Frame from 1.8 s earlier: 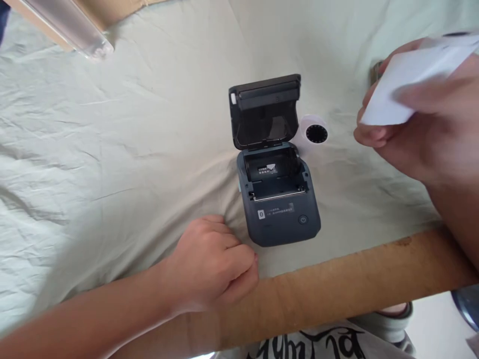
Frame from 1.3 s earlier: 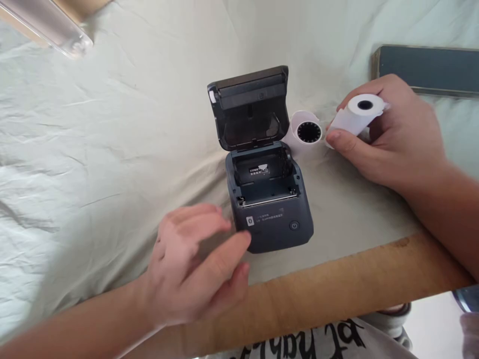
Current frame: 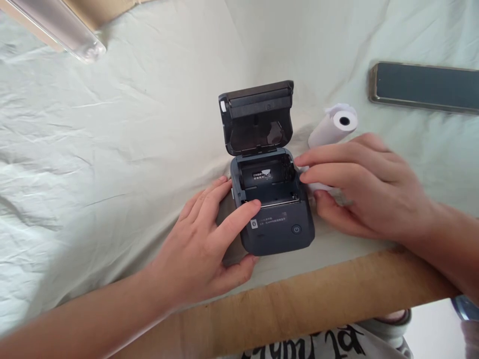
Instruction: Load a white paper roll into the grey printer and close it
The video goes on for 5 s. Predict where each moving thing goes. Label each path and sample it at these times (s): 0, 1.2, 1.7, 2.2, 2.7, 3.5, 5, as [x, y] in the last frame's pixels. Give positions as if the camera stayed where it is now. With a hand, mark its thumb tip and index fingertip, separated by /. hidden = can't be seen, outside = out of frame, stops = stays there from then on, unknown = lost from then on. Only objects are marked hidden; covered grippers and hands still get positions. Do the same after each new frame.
white paper roll with wide black core: [317, 177] [321, 174] [317, 174] [317, 172] [313, 169] [266, 180] hidden
right hand: [313, 179]/[293, 188] [317, 180]/[290, 174] [310, 184]/[293, 166] [311, 185]/[290, 172] [303, 183]/[294, 165] [274, 179]/[285, 191] [286, 191]/[272, 187]

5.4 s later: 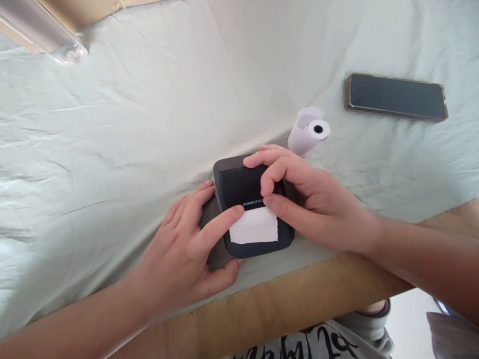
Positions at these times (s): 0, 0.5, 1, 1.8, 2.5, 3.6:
white paper roll with wide black core: hidden hidden hidden hidden [247, 199] [316, 191]
left hand: [225, 243]/[241, 209] [227, 247]/[224, 184] [230, 247]/[223, 191] [240, 255]/[230, 185] [236, 253]/[225, 185] [235, 252]/[223, 183]
right hand: [268, 194]/[262, 203] [269, 196]/[277, 192] [267, 196]/[284, 192] [263, 206]/[255, 162] [262, 176]/[272, 160] [329, 190]/[284, 184]

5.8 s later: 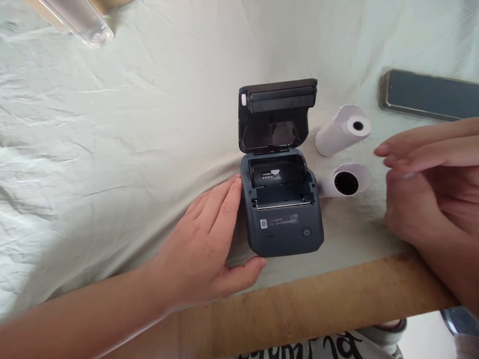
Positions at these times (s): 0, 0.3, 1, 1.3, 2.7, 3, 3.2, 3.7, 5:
white paper roll with small core: [344, 133] [339, 129] [345, 139] [348, 143] hidden [303, 188] [286, 180] hidden [280, 179]
right hand: [381, 166]/[372, 169] [347, 150]/[336, 137] [334, 155]/[339, 132] [337, 158]/[329, 141] unknown

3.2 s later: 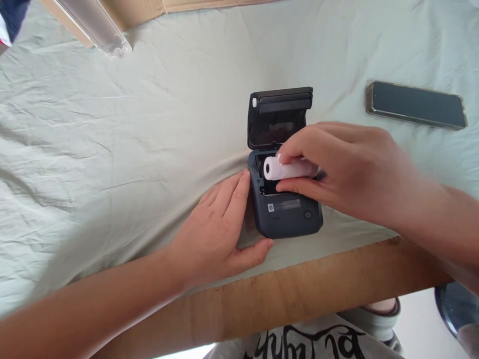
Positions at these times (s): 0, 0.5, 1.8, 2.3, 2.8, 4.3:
white paper roll with small core: [288, 168] hidden [282, 169] [280, 180] [279, 179] [283, 181]
left hand: [264, 235]/[258, 171] [263, 234]/[259, 169] [260, 233]/[260, 168] [260, 234]/[274, 188] [259, 233]/[267, 183] [260, 233]/[273, 203]

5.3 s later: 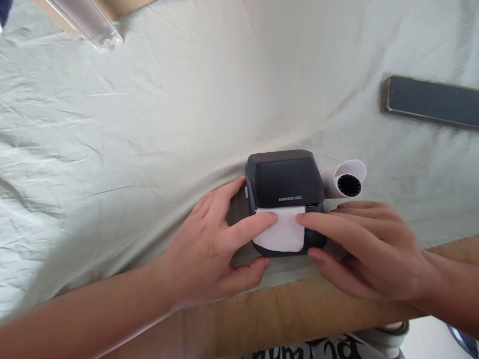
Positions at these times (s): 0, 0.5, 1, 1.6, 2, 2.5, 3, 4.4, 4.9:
grey label printer with hinged lid: [286, 197] [283, 199] [283, 198] [285, 197] [284, 198] [283, 197] [284, 196] [283, 188] [283, 188]
white paper roll with small core: hidden hidden hidden hidden hidden hidden hidden [285, 182] [431, 101]
left hand: [258, 250]/[273, 215] [256, 246]/[270, 200] [254, 242]/[268, 197] [263, 251]/[267, 188] [264, 248]/[257, 179] [259, 245]/[256, 181] [254, 240]/[254, 178] [257, 243]/[259, 179] [259, 242]/[257, 178]
right hand: [311, 231]/[289, 219] [301, 230]/[288, 210] [308, 219]/[287, 207] [319, 222]/[297, 222] [315, 222]/[354, 246] [309, 218]/[351, 244] [325, 206]/[360, 229] [297, 180]/[303, 176] [371, 93]/[407, 123]

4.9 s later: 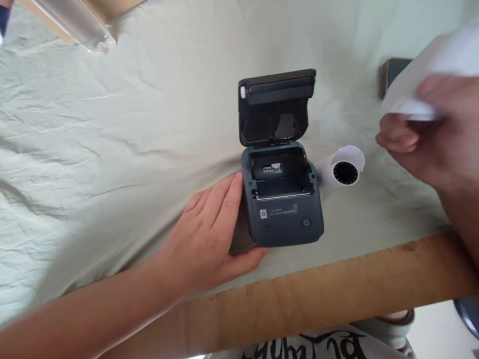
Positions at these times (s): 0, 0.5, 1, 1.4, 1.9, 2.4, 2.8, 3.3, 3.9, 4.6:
white paper roll with small core: [430, 80] [348, 129] [354, 122] stops
white paper roll with wide black core: [342, 169] [342, 169] [342, 169] [337, 171] [339, 171] [334, 170] [339, 169] [340, 170] [441, 173] [401, 173]
right hand: [367, 76]/[407, 105] [330, 142]/[344, 123] [330, 140]/[344, 108] [318, 175]/[298, 152] [321, 173]/[326, 169] [340, 168]/[322, 168] [320, 172]/[312, 160] [321, 174]/[315, 168] [339, 186]/[337, 151] [375, 176]/[344, 138]

